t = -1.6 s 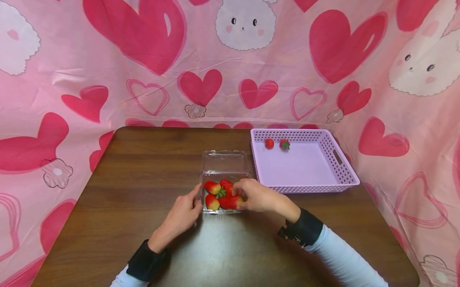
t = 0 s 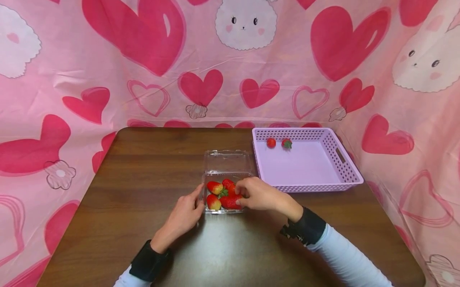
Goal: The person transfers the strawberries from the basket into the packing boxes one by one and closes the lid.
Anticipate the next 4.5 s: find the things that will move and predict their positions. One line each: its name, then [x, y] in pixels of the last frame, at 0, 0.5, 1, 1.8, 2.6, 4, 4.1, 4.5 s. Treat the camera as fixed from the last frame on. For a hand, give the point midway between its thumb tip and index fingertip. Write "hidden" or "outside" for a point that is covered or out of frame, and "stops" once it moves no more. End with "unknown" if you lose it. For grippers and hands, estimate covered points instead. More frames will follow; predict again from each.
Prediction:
right hand: [235, 202] [242, 190] [254, 172] [269, 153] [279, 148] [287, 143] [287, 142] [289, 139]

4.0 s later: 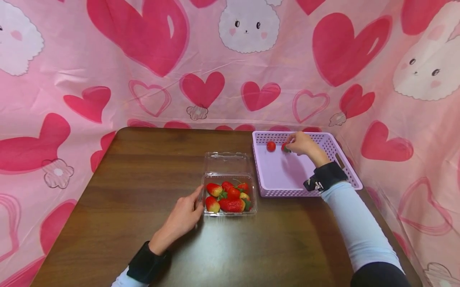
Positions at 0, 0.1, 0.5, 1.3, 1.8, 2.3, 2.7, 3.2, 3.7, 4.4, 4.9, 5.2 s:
strawberry with green leafy top: [286, 147] [286, 147] [286, 147] [285, 147] [288, 152] [290, 157] [290, 158] [291, 159] [292, 160] [291, 159] [288, 158] [286, 158]
right hand: [287, 146] [287, 145] [289, 142] [285, 147] [287, 153] [290, 158] [292, 159] [292, 161] [291, 160] stops

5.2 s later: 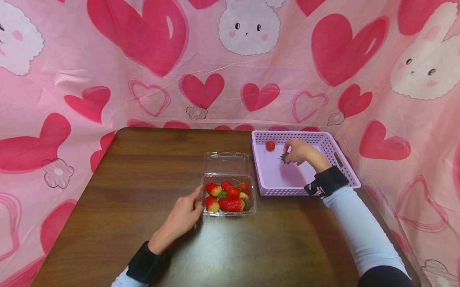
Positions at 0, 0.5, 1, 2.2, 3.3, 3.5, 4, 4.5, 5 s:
strawberry with green leafy top: [286, 158] [283, 159] [278, 160] [259, 166] [240, 177] [236, 178] [230, 180] [225, 186] [223, 189]
right hand: [287, 159] [284, 160] [279, 161] [259, 169] [238, 181] [234, 182] [227, 183] [222, 189] [220, 191]

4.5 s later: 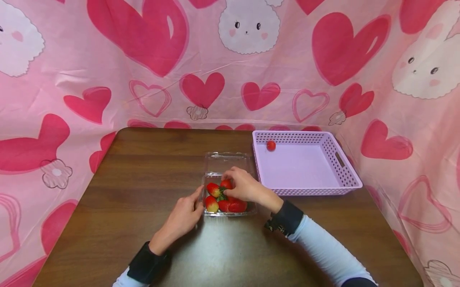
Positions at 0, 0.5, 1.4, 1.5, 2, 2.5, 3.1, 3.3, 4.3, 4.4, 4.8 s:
right hand: [222, 190] [220, 191] [235, 173] [237, 172] [249, 163] [258, 155] [268, 146] [269, 145] stops

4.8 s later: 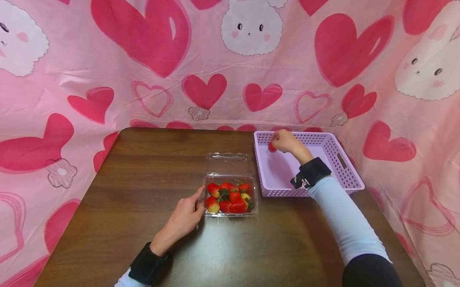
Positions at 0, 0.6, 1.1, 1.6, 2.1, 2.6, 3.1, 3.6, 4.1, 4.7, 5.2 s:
right hand: [272, 143] [273, 143] [273, 146] [275, 147] [277, 148] [278, 152] [277, 152] [278, 151] [277, 151] [275, 153] [274, 156]

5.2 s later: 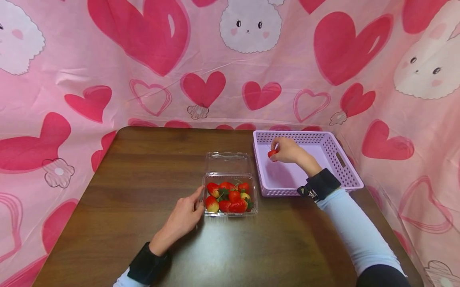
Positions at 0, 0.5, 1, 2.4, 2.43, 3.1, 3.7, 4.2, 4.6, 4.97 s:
small round red strawberry: [272, 153] [270, 156] [266, 161] [248, 181] [247, 182] [232, 196] [226, 201] [224, 204] stops
right hand: [273, 155] [270, 158] [267, 163] [246, 185] [245, 186] [229, 200] [220, 206] [218, 206] [223, 205] [246, 200]

